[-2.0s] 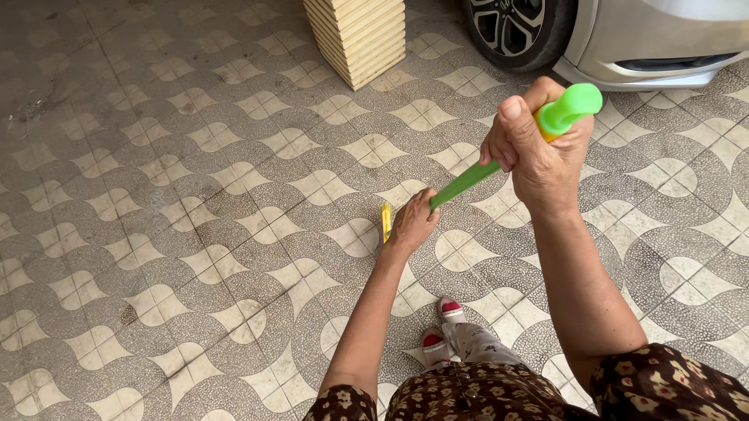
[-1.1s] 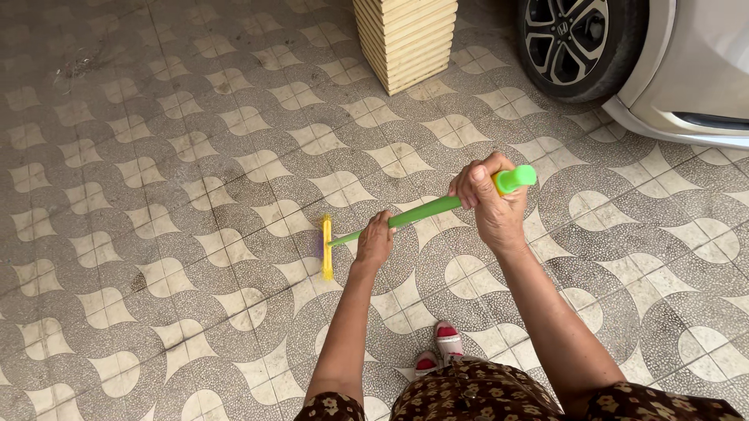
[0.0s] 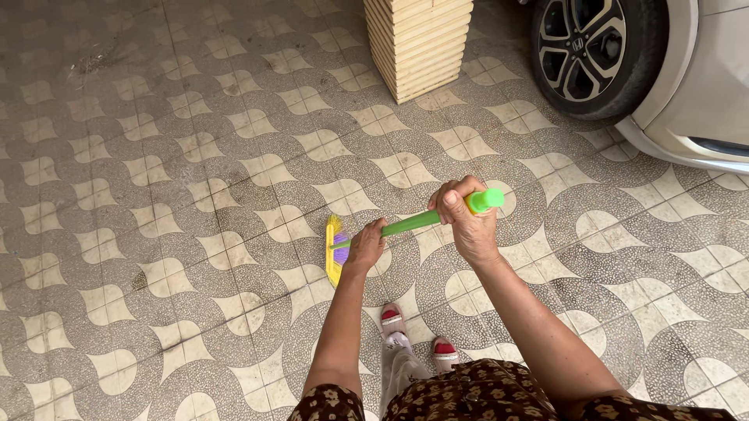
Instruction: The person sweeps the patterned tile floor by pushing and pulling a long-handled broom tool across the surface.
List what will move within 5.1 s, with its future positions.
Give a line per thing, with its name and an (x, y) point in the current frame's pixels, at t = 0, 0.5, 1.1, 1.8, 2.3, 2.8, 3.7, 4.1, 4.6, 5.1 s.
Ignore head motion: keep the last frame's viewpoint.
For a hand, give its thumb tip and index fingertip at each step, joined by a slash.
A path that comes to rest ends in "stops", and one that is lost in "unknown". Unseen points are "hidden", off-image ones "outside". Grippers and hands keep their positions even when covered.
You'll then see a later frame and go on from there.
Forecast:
green-handled broom with yellow bristles: (389, 229) (400, 185) (343, 176) (356, 147) (387, 124) (347, 125) (347, 82) (314, 65) (340, 8) (304, 48)
left hand: (384, 238)/(383, 229) (408, 199)/(405, 191) (357, 191)/(353, 186) (383, 166)/(377, 164) (408, 149)/(396, 150) (349, 152)/(347, 145) (358, 114)/(355, 109) (332, 101)/(327, 99) (375, 57)/(372, 56) (321, 84)/(319, 80)
right hand: (449, 194)/(455, 205) (506, 71)/(504, 114) (368, 103)/(378, 123) (425, 30)/(430, 76) (434, 10)/(442, 39) (413, 57)/(414, 74) outside/(386, 3) outside outside outside

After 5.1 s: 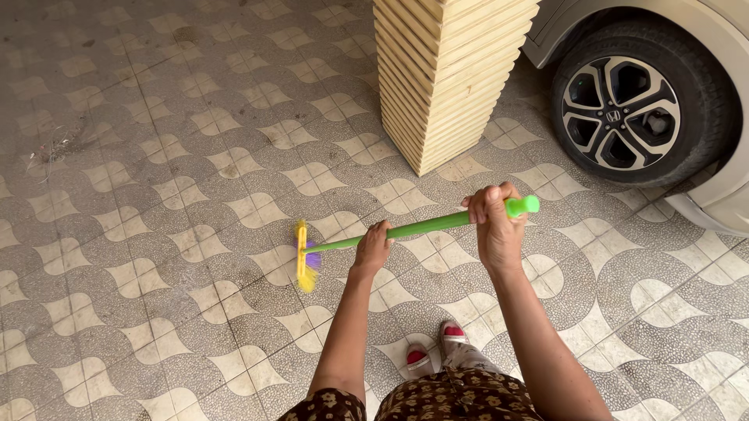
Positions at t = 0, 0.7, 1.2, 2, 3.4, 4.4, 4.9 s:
green-handled broom with yellow bristles: (394, 233) (490, 166) (417, 171) (402, 124) (228, 141) (178, 138) (149, 144)
left hand: (390, 236)/(388, 232) (494, 180)/(481, 182) (414, 187)/(407, 185) (428, 148)/(419, 152) (271, 162)/(265, 165) (223, 159)/(218, 167) (187, 158)/(190, 176)
right hand: (494, 190)/(493, 208) (663, 32)/(642, 82) (508, 92)/(508, 115) outside/(451, 20) (194, 39)/(214, 59) outside/(116, 7) (88, 42)/(120, 39)

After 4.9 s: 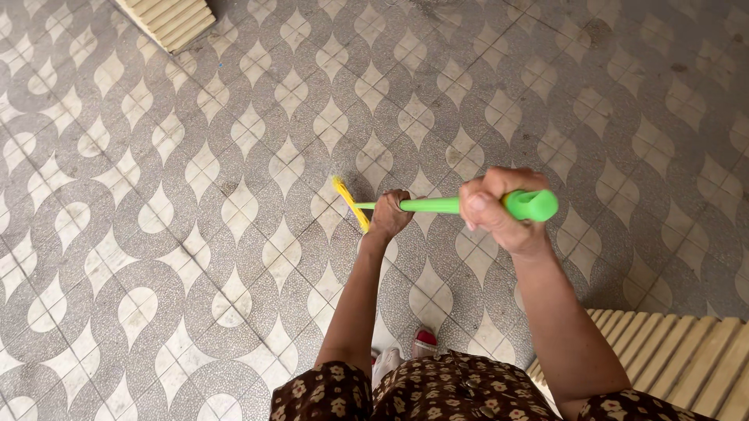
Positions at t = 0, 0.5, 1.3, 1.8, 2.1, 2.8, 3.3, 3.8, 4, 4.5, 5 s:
green-handled broom with yellow bristles: (407, 206) (318, 281) (254, 281) (262, 282) (296, 214) (298, 220) (338, 205) (341, 151) (332, 167) (339, 237) (371, 144)
left hand: (423, 199)/(407, 207) (339, 273)/(331, 280) (301, 267)/(296, 268) (293, 273)/(292, 272) (322, 206)/(325, 205) (311, 224)/(310, 220) (343, 211)/(343, 213) (361, 154)/(354, 156) (358, 163)/(350, 170) (354, 235)/(352, 236) (383, 153)/(382, 150)
right hand: (469, 197)/(494, 217) (367, 197)/(388, 219) (251, 228)/(284, 245) (226, 215)/(257, 226) (277, 158)/(309, 175) (303, 121)/(326, 136) (334, 107)/(360, 117) (334, 131)/(367, 131) (356, 103)/(391, 115) (347, 131)/(374, 144) (376, 100)/(411, 100)

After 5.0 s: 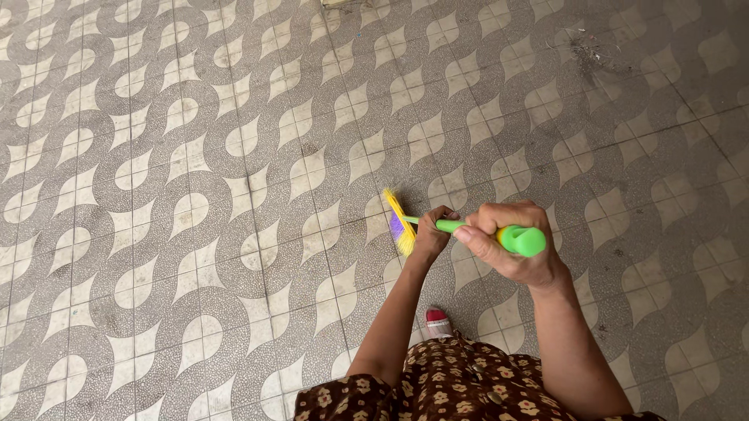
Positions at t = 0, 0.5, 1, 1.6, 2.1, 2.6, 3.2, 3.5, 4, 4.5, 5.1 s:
green-handled broom with yellow bristles: (444, 225) (389, 234) (277, 287) (238, 230) (213, 256) (245, 184) (217, 218) (233, 192) (180, 186) (173, 217) (121, 241)
left hand: (454, 221)/(454, 218) (393, 224)/(392, 226) (294, 272)/(292, 277) (287, 218)/(284, 219) (255, 252)/(256, 249) (297, 186)/(294, 184) (251, 226)/(248, 225) (263, 197)/(267, 198) (222, 198)/(224, 195) (219, 225)/(221, 220) (179, 245)/(177, 241)
right hand: (465, 224)/(501, 244) (442, 225)/(465, 228) (282, 250)/(304, 257) (192, 205)/(226, 223) (170, 211)/(197, 228) (188, 178)/(219, 188) (187, 147)/(213, 159) (197, 139)/(222, 153) (135, 120)/(168, 134) (116, 160)/(138, 174) (57, 175)/(90, 188)

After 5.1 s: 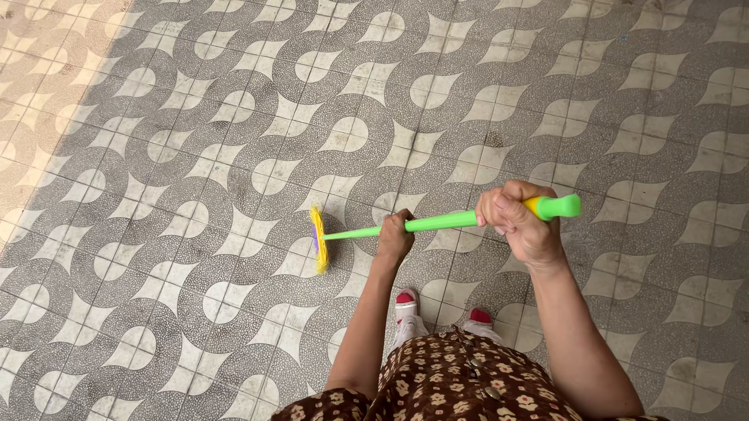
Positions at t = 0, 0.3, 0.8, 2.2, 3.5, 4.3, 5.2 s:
green-handled broom with yellow bristles: (412, 226) (404, 228) (389, 226) (438, 208) (494, 214) (515, 224) (526, 209)
left hand: (411, 224)/(412, 220) (403, 225)/(406, 221) (395, 225)/(396, 220) (434, 211)/(436, 208) (476, 219)/(476, 217) (493, 231)/(495, 228) (500, 212)/(503, 209)
right hand: (504, 194)/(516, 222) (461, 204)/(474, 232) (453, 199)/(468, 224) (546, 176)/(558, 207) (624, 187)/(635, 219) (670, 190)/(687, 222) (683, 182)/(699, 216)

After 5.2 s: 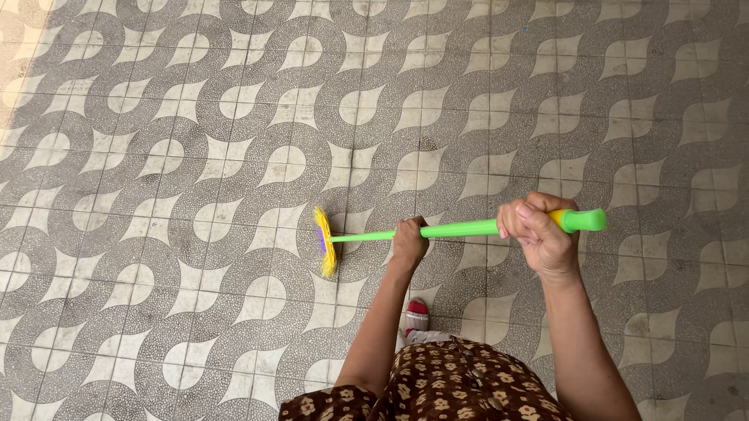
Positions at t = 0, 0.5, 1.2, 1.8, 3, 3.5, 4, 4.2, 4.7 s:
green-handled broom with yellow bristles: (427, 232) (437, 200) (273, 220) (221, 204) (226, 194) (240, 169) (170, 183) (155, 193) (90, 143)
left hand: (420, 229)/(422, 226) (446, 196)/(446, 193) (302, 221)/(302, 216) (274, 202)/(272, 202) (257, 200)/(259, 195) (284, 167)/(280, 169) (218, 189)/(217, 185) (202, 200)/(202, 196) (173, 149)/(172, 147)
right hand: (524, 204)/(545, 232) (500, 227)/(518, 253) (270, 173)/(291, 198) (195, 184)/(222, 213) (220, 146)/(239, 165) (194, 150)/(214, 173) (123, 130)/(147, 156) (110, 133)/(130, 154) outside

